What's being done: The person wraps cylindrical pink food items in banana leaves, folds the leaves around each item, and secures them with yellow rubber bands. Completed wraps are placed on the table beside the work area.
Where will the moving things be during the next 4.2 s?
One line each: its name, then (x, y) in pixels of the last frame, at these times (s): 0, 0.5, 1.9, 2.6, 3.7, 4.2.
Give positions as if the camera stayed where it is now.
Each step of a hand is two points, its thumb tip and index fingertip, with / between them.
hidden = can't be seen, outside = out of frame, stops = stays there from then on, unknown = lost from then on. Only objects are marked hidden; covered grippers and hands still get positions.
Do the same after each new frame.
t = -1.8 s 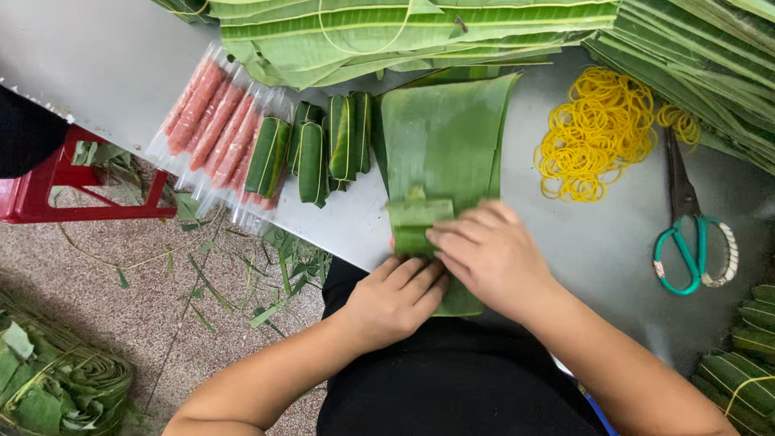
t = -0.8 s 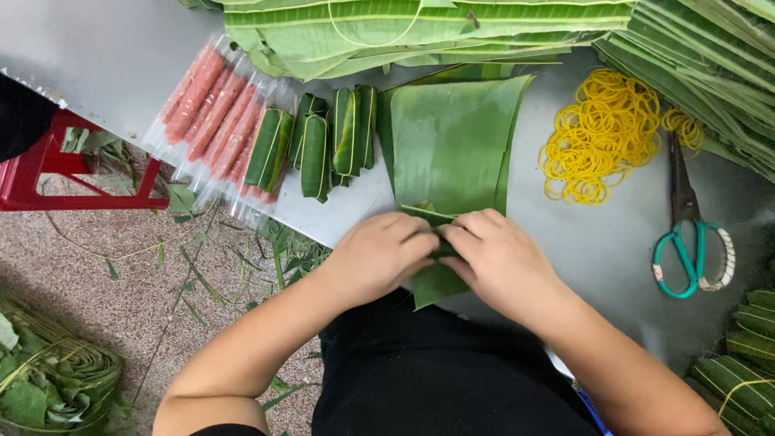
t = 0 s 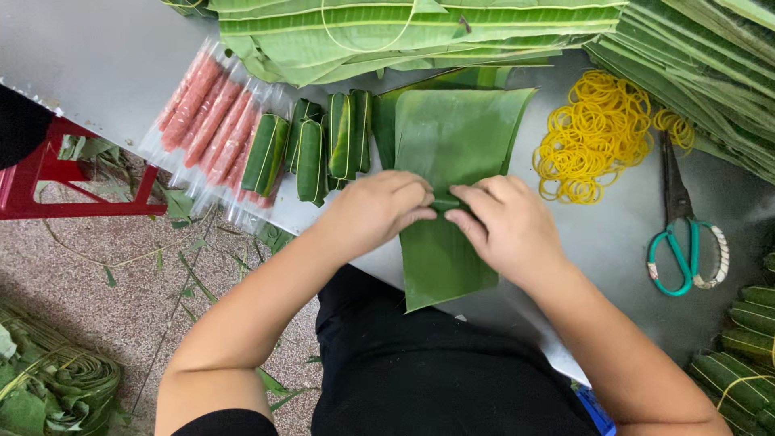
rolled banana leaf parcel: (443, 202) (444, 170) (440, 202) (449, 242) (491, 230) (501, 273)
left hand: (432, 218)/(425, 200) (420, 186)/(431, 158) (453, 241)/(431, 164) (451, 278)/(456, 204) (453, 273)/(486, 216) (492, 315)/(491, 211)
right hand: (449, 216)/(453, 190) (455, 185)/(450, 162) (441, 275)/(430, 206) (438, 296)/(446, 232) (494, 233)/(477, 213) (499, 232)/(492, 216)

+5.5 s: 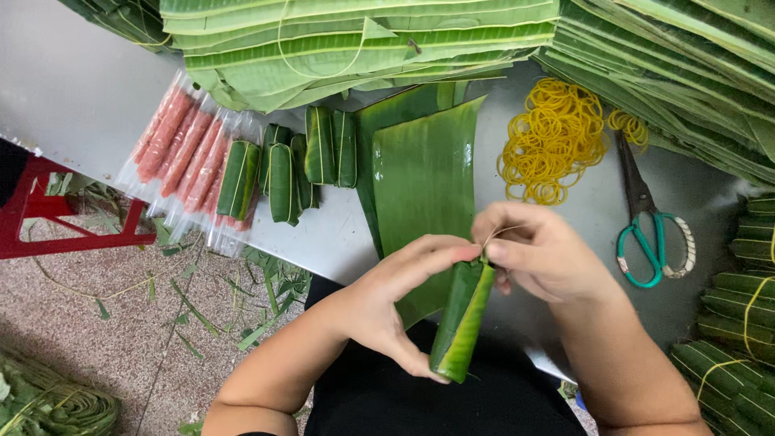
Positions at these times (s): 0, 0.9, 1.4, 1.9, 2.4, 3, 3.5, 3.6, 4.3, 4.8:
rolled banana leaf parcel: (463, 319) (440, 251) (447, 271) (407, 218) (354, 188) (426, 242) (411, 272) (392, 284) (344, 149) (344, 149)
yellow rubber band: hidden hidden (458, 218) (409, 243) (387, 242) (433, 246) (435, 281) (415, 287) hidden hidden
pale green banana leaf sheet: hidden hidden hidden hidden hidden (358, 9) (358, 9) (358, 9) (323, 61) (300, 95)
left hand: (438, 379)/(464, 251) (446, 312)/(424, 193) (439, 322)/(429, 213) (421, 274)/(374, 165) (338, 220)/(365, 155) (440, 298)/(385, 188) (403, 333)/(407, 215) (375, 349)/(392, 228) (297, 222)/(288, 163) (313, 184)/(343, 151)
right hand: (491, 247)/(481, 244) (561, 149)/(563, 143) (484, 217)/(472, 236) (437, 303)/(430, 291) (413, 301)/(413, 273) (447, 272)/(416, 240) (445, 234)/(416, 230) (428, 234)/(408, 248) unknown

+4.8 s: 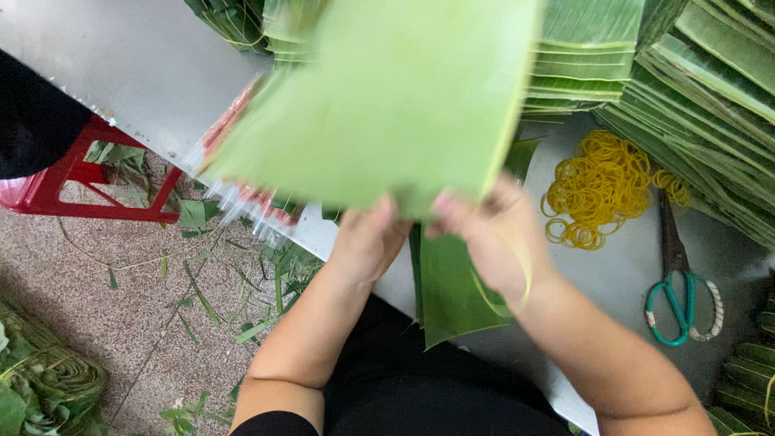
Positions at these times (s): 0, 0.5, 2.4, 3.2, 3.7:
pale green banana leaf sheet: (394, 103) (454, 166) (130, 243) (406, 265) (438, 314)
left hand: (388, 188)/(415, 161) (396, 195)/(414, 182) (152, 227)/(167, 199) (371, 277)/(391, 253) (445, 291)/(451, 279)
right hand: (436, 200)/(426, 178) (467, 238)/(455, 230) (403, 286)/(404, 265) (403, 280)/(394, 237) (449, 280)/(468, 263)

